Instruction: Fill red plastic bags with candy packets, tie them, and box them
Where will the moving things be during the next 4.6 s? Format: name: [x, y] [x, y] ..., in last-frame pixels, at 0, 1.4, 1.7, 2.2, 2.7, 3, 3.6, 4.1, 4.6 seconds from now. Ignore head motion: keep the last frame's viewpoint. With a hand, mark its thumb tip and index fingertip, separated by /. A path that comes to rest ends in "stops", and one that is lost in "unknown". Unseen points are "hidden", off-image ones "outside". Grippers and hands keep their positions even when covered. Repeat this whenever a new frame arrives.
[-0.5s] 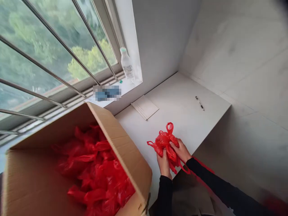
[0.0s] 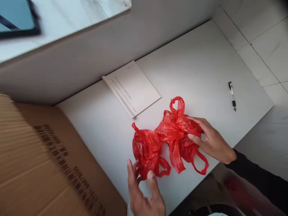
red plastic bag of candy: [147, 152] [174, 165] [175, 169] [179, 177] [186, 187] outside outside outside [190, 208]
red plastic bag of candy: [172, 127] [179, 123] stops
red plastic bag of candy: [189, 143] [194, 128] stops
left hand: [148, 172]/[127, 163] [167, 162]/[171, 151] [159, 177]/[160, 173] [172, 183]/[174, 175] [172, 197]/[161, 187] outside outside outside outside
right hand: [187, 135]/[186, 119] [186, 169]/[179, 156] [192, 161]/[189, 160] [191, 174]/[186, 168] [210, 184]/[208, 171] [239, 189]/[247, 200] [230, 202]/outside [220, 194]/[200, 193] [193, 181]/[188, 186]

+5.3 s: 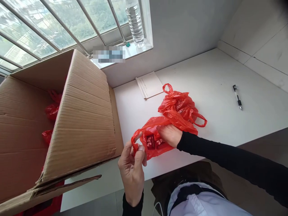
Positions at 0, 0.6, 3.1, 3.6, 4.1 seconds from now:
red plastic bag of candy: [154, 138] [159, 139] [162, 137] stops
left hand: [141, 145]/[142, 139] [144, 145]/[144, 135] [146, 141]/[146, 132] [146, 142]/[147, 137] [146, 141]/[146, 135]
right hand: [162, 132]/[161, 134] [167, 142]/[162, 142] [164, 135]/[160, 133] unknown

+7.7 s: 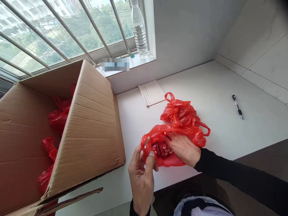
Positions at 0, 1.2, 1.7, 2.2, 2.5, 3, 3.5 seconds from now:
red plastic bag of candy: [167, 146] [178, 153] [195, 191] [186, 175] [181, 178] [173, 156] [171, 151]
left hand: [151, 151]/[150, 142] [150, 165]/[154, 164] [168, 152]/[170, 143] [165, 154]/[165, 149] [168, 149]/[169, 151] [154, 133]/[162, 138] [166, 146]/[160, 143]
right hand: [173, 141]/[165, 139] [220, 144]/[211, 129] [188, 153]/[164, 140] [182, 147]/[178, 148] [175, 158]/[166, 162] [169, 139]/[168, 137] [171, 154]/[155, 132]

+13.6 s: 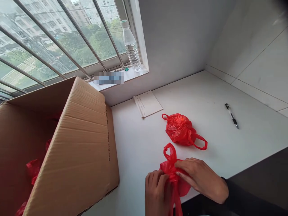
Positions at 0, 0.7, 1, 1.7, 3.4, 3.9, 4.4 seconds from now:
red plastic bag of candy: [175, 177] [175, 179] [174, 178] [165, 189] hidden [159, 197] [163, 191]
left hand: [165, 181]/[168, 177] [158, 181]/[161, 178] [162, 183]/[160, 169] [150, 182]/[145, 181] unknown
right hand: [180, 171]/[178, 172] [185, 163]/[184, 166] [183, 169]/[177, 161] [192, 175]/[188, 167] unknown

